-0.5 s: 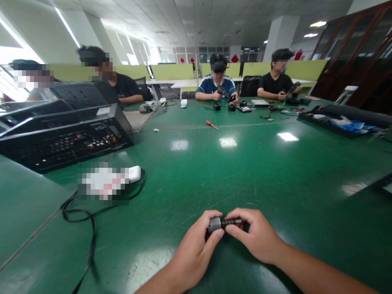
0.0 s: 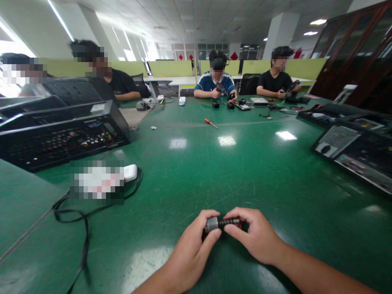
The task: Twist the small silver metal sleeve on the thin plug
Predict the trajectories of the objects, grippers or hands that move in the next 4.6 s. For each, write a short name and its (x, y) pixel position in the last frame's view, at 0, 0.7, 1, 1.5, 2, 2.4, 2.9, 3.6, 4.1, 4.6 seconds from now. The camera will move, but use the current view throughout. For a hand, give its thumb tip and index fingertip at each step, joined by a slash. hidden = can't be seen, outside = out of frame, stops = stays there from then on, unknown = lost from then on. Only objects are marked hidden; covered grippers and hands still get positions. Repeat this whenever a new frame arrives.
small ribbed metal sleeve: (230, 221) (231, 221) (231, 221) (233, 220) (236, 219) (237, 218) (239, 216) stops
right hand: (226, 229)/(223, 227) (227, 228)/(225, 226) (228, 227)/(226, 227) (229, 225)/(227, 225) (233, 224)/(231, 225) (232, 223)/(232, 224) (233, 219)/(233, 223) (234, 219)/(235, 223) (235, 219)/(237, 222) (240, 218)/(244, 221)

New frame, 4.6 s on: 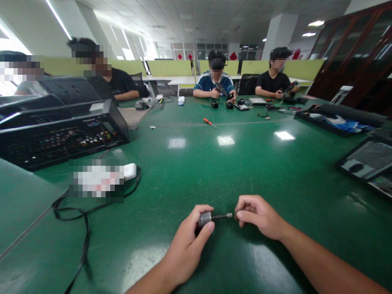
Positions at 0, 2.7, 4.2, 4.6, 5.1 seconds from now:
metal cylindrical plug with thin shaft: (206, 217) (142, 279) (200, 223) stops
small ribbed metal sleeve: (238, 215) (160, 272) (212, 219) (216, 221) (219, 220)
left hand: (213, 223)/(214, 214) (145, 286)/(153, 264) (206, 228)/(205, 215) (206, 232)/(207, 219) (205, 233)/(206, 220)
right hand: (237, 215)/(241, 218) outside/(160, 259) (215, 232)/(210, 215) (209, 226)/(208, 227) (212, 227)/(212, 227)

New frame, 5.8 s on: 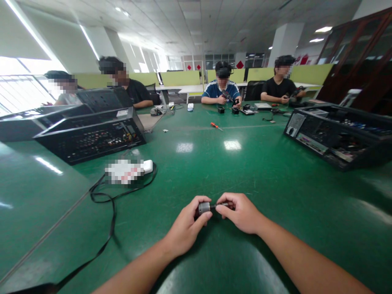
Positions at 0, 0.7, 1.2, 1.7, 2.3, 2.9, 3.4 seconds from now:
small ribbed metal sleeve: (224, 205) (224, 204) (225, 203) (226, 203) (228, 201) (230, 200) (232, 199)
right hand: (217, 209)/(217, 210) (217, 208)/(217, 208) (218, 208)/(219, 208) (219, 207)/(219, 208) (221, 205)/(221, 205) (224, 204)/(225, 205) (225, 204)/(226, 205)

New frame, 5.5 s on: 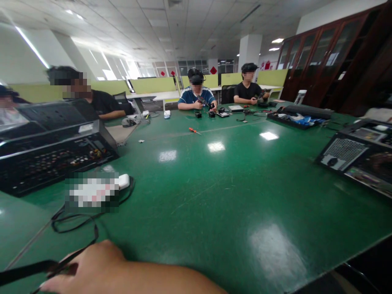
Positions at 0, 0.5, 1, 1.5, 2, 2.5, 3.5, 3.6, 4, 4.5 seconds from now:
metal cylindrical plug with thin shaft: hidden hidden (161, 254) (197, 213) stops
small ribbed metal sleeve: hidden hidden (176, 249) (207, 208) (210, 210) (211, 209) stops
right hand: outside/(41, 283) outside (185, 232)/(183, 206) (208, 215)/(204, 205) (208, 217)/(204, 215) (206, 216)/(204, 215) stops

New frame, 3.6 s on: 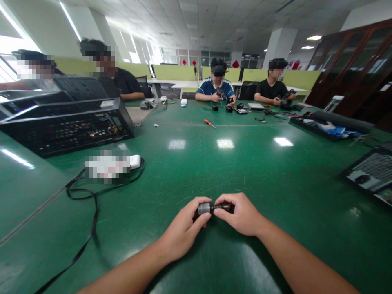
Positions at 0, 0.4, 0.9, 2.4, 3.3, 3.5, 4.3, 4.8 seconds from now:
small ribbed metal sleeve: (222, 207) (222, 207) (222, 205) (224, 203) (226, 202) (226, 202) (229, 200) (230, 200)
right hand: (216, 213)/(213, 212) (216, 212)/(214, 212) (217, 212)/(214, 211) (219, 209)/(217, 208) (221, 208)/(219, 208) (221, 207)/(220, 207) (223, 205)/(222, 205) (225, 205)/(224, 204)

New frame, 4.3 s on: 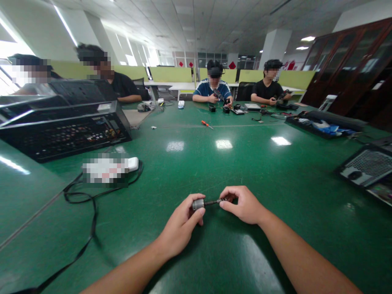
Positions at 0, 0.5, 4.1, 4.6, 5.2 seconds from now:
small ribbed metal sleeve: (227, 199) (228, 199) hidden (218, 207) (220, 201)
right hand: (221, 205)/(220, 204) (222, 204)/(221, 204) (166, 229)/(163, 215) (217, 208)/(211, 195) (215, 207)/(212, 204)

